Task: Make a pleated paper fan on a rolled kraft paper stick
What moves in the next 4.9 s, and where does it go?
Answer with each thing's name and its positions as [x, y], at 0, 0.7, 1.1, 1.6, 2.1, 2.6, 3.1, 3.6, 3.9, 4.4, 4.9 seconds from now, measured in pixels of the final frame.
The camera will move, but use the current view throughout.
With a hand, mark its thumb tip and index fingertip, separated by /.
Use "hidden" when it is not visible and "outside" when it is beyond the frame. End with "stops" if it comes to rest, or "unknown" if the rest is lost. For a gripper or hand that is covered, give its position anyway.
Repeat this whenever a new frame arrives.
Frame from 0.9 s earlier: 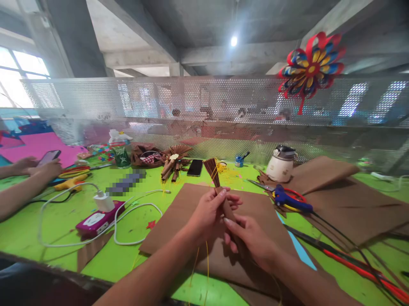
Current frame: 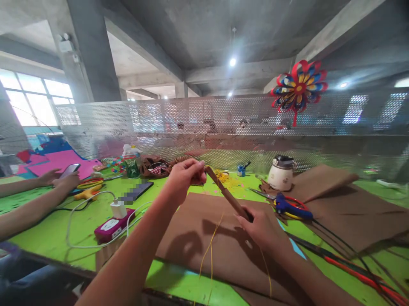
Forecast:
folded kraft paper fan on a rolled stick with yellow string: [228, 196] [235, 192] [239, 188] [239, 186] [242, 188] [235, 186] [241, 181] [239, 183] [234, 188] [241, 181] [239, 187]
left hand: [206, 162]/[203, 171] [218, 162]/[219, 166] [330, 281]/[316, 263] [223, 172]/[226, 170] [251, 202]/[249, 210] [255, 189]/[262, 192] [262, 202]/[259, 204] [231, 198]/[236, 196] [236, 186]/[240, 182] [211, 184]/[214, 189] [176, 157]/[179, 154]
right hand: [237, 215]/[234, 212] [239, 210]/[237, 209] [242, 208]/[239, 207] [241, 211]/[237, 208] [241, 209]/[242, 212] [238, 212]/[245, 218] [243, 206]/[241, 212] [242, 208]/[239, 210] [240, 216]/[235, 216] [246, 205]/[240, 204] [248, 207]/[241, 210]

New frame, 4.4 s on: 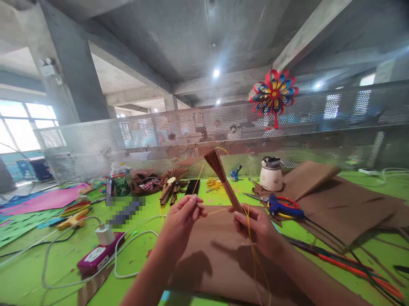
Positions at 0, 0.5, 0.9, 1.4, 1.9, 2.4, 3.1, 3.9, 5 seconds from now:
folded kraft paper fan on a rolled stick with yellow string: [229, 190] [227, 196] [234, 192] [238, 187] [244, 185] [233, 193] [201, 199] [206, 199] [213, 200]
left hand: [197, 197]/[202, 203] [157, 176]/[159, 173] [130, 168]/[142, 160] [196, 305]/outside unknown
right hand: [236, 215]/[231, 214] [237, 217]/[231, 220] [242, 210]/[235, 213] [244, 205]/[238, 209] [249, 207]/[238, 208] [239, 214]/[238, 220] [226, 232]/[225, 237] [272, 226]/[278, 229] [226, 224]/[227, 229]

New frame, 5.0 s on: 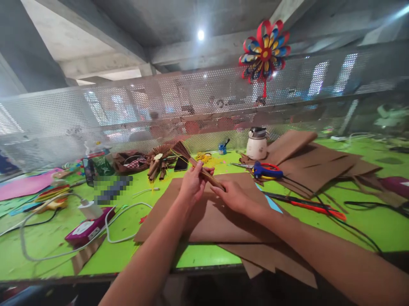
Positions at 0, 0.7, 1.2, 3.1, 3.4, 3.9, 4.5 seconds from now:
folded kraft paper fan on a rolled stick with yellow string: [199, 168] [187, 173] [195, 191] [187, 204] [189, 203] [192, 208] [171, 213]
large kraft paper sheet: [211, 211] [211, 211] [211, 211] [211, 211] [211, 211] [213, 203] [211, 195]
smaller kraft paper piece: [272, 259] [272, 259] [272, 259] [272, 259] [272, 259] [272, 259] [264, 236]
left hand: [202, 161]/[202, 164] [186, 167]/[188, 169] [189, 189]/[194, 190] [198, 204]/[199, 199] [201, 206]/[199, 200] [209, 239]/[212, 209] [205, 216]/[208, 209]
right hand: [212, 188]/[213, 192] [213, 189]/[214, 197] [218, 195]/[225, 202] unknown

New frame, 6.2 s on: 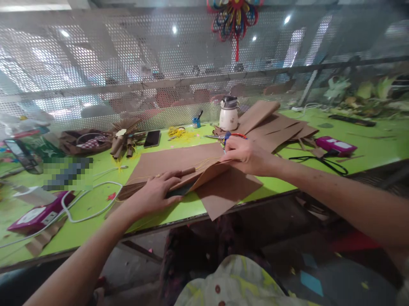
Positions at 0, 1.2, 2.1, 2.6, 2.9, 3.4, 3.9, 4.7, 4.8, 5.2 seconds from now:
folded kraft paper fan on a rolled stick with yellow string: [158, 181] [148, 184] [156, 181] [155, 182] [155, 182] [156, 186] [154, 188] [166, 178] stops
large kraft paper sheet: [178, 168] [172, 165] [173, 167] [174, 172] [172, 172] [164, 174] [164, 174] [164, 174] [164, 174] [174, 179]
smaller kraft paper piece: [214, 170] [223, 188] [208, 206] stops
left hand: [183, 197]/[190, 180] [177, 180]/[180, 179] [177, 191]/[181, 186] [172, 200]/[176, 191] [171, 200]/[174, 194] [163, 206]/[174, 199] [165, 206]/[173, 202] [160, 182]/[163, 183] [159, 161]/[161, 164] [168, 157]/[168, 154]
right hand: [224, 160]/[224, 165] [258, 189]/[246, 193] [254, 169]/[243, 171] [232, 184]/[225, 181] [234, 183]/[228, 186] [223, 180]/[216, 180] [182, 176]/[179, 178] [190, 159]/[188, 156] [188, 151]/[188, 151] [180, 157]/[179, 152]

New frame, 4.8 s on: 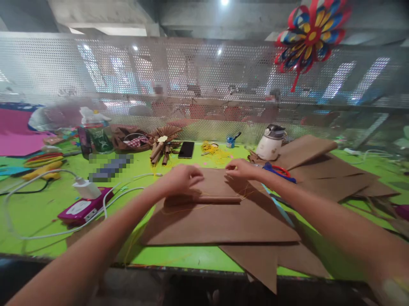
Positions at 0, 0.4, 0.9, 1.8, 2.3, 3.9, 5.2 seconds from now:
large kraft paper sheet: [219, 207] [214, 206] [214, 202] [216, 203] [215, 199] [238, 178] [225, 212]
left hand: [203, 181]/[202, 182] [203, 173]/[203, 169] [199, 167]/[200, 167] [181, 168]/[182, 166] [187, 251]/[197, 224] [182, 153]/[181, 157] [183, 176]/[178, 159]
right hand: [228, 174]/[226, 172] [215, 176]/[213, 169] [224, 171]/[225, 169] [240, 169]/[238, 166] [258, 229]/[251, 230] [285, 165]/[286, 167] [253, 256]/[236, 231]

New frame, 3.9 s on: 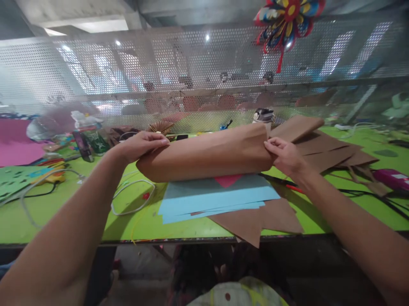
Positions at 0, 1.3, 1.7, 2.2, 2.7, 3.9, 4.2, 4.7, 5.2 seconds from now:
large kraft paper sheet: [206, 155] [210, 186] [211, 187] [216, 186] [215, 180] [210, 177] stops
left hand: [169, 144]/[170, 148] [177, 166]/[171, 152] [205, 206]/[208, 196] [206, 215]/[206, 217] [197, 197]/[194, 199] [201, 200]/[205, 198] [228, 222]/[223, 198] [226, 219]/[224, 199] [226, 217]/[224, 198]
right hand: [265, 144]/[267, 146] [238, 224]/[224, 206] [235, 206]/[236, 212] [236, 207]/[237, 212] [230, 185]/[234, 188] [234, 183]/[237, 186] [235, 184]/[237, 186] [234, 190]/[229, 191] [230, 218]/[222, 199]

